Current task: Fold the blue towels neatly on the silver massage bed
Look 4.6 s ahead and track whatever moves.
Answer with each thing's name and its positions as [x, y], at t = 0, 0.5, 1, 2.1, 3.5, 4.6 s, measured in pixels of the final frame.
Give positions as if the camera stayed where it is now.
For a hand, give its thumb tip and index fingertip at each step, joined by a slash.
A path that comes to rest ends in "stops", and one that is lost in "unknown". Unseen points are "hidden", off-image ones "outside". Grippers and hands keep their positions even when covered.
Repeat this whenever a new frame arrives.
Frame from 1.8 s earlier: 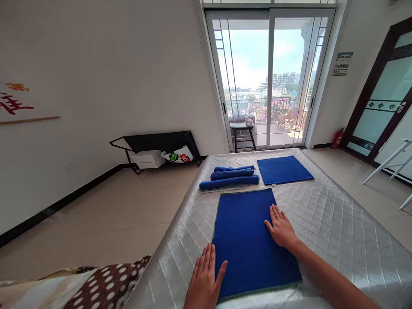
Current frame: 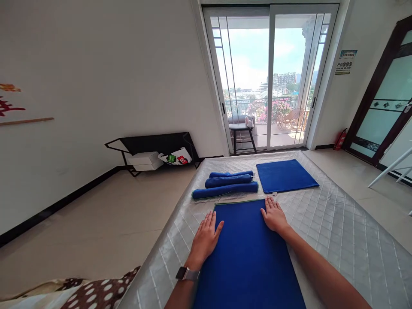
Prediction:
left hand: [222, 223]/[216, 212] [264, 209]/[261, 200] [229, 211]/[227, 200] [263, 217]/[260, 206] [231, 217]/[222, 208] [251, 232]/[246, 218]
right hand: [261, 208]/[265, 198] [262, 210]/[263, 199] [261, 210]/[264, 199] [261, 210]/[262, 199] [265, 221]/[268, 208] [264, 223]/[267, 210]

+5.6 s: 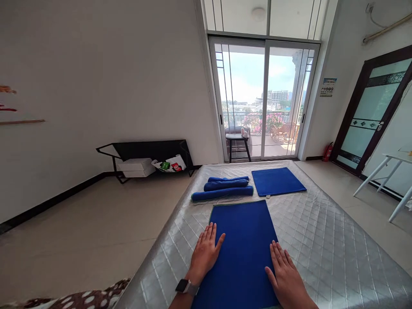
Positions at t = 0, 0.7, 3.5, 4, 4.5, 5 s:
blue towel with green trim: [242, 249] [242, 249] [270, 244] [301, 234] [297, 190] [281, 157]
left hand: [222, 236]/[215, 223] [262, 270]/[261, 247] [213, 303]/[238, 283] [204, 208]/[217, 198] [252, 159]/[254, 162] [255, 158]/[254, 158]
right hand: [264, 265]/[267, 244] [262, 266]/[264, 245] [306, 195]/[305, 195] [359, 183]/[352, 178] [338, 160]/[336, 161] [311, 157]/[309, 156]

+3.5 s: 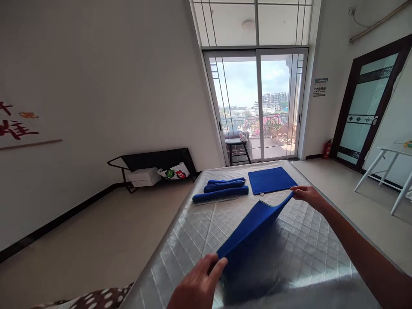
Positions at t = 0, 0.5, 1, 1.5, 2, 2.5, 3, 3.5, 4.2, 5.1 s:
blue towel with green trim: [254, 230] [272, 216] [283, 185] [272, 157] [272, 177] [270, 168] [285, 170] [271, 153] [273, 181] [271, 180]
left hand: [203, 273]/[225, 260] [194, 199]/[205, 193] [242, 161]/[244, 164] [247, 160]/[247, 160] [252, 194]/[254, 194] [248, 163]/[251, 164] [249, 149]/[252, 149] [244, 144]/[246, 144] [252, 200]/[255, 201] [263, 187]/[259, 182]
right hand: [290, 189]/[290, 189] [323, 174]/[320, 170] [318, 156]/[316, 157] [300, 155]/[298, 154] [301, 181]/[298, 181] [301, 159]/[298, 159] [316, 138]/[316, 138] [300, 140]/[299, 140] [304, 186]/[301, 187] [284, 189]/[283, 184]

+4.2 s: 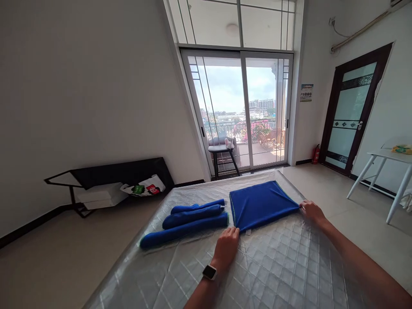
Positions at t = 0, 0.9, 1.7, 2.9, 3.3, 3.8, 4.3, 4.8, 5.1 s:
blue towel with green trim: [184, 231] [184, 231] [184, 231] [184, 231] [184, 231] [184, 231] [184, 231] [181, 231] [170, 246]
left hand: [233, 234]/[238, 233] [250, 210]/[244, 203] [161, 300]/[169, 283] [159, 306]/[168, 289] outside/[166, 293] outside/[167, 294] outside/[166, 294] [160, 307]/[168, 291] [158, 303]/[166, 288]
right hand: [301, 207]/[297, 207] [276, 211]/[274, 203] [249, 217]/[247, 208] [272, 203]/[274, 197] [273, 204]/[276, 197] [251, 206]/[253, 198] [243, 205]/[247, 197] [223, 225]/[222, 215] [216, 248]/[214, 239]

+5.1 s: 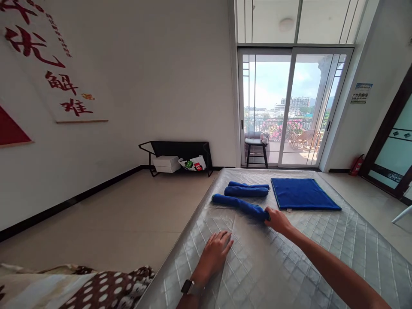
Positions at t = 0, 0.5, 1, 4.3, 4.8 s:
blue towel with green trim: [241, 205] [255, 263] [251, 275] [276, 257] [277, 273]
left hand: [231, 240]/[232, 234] [234, 238]/[236, 234] outside [197, 295]/[195, 294] unknown
right hand: [267, 219]/[264, 212] outside/[274, 307] outside outside outside

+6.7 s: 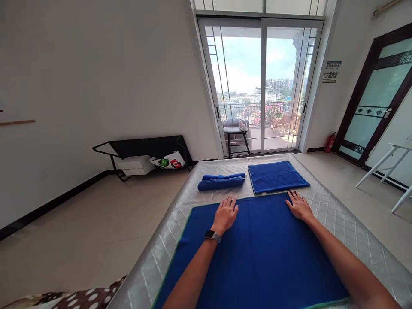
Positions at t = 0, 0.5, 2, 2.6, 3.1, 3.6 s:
left hand: [236, 206]/[235, 197] [230, 209]/[227, 200] [201, 227]/[195, 217] [216, 211]/[212, 203] [257, 226]/[254, 212] [198, 242]/[190, 230]
right hand: [286, 199]/[288, 191] [285, 199]/[288, 191] [290, 202]/[289, 194] [295, 211]/[296, 201] stops

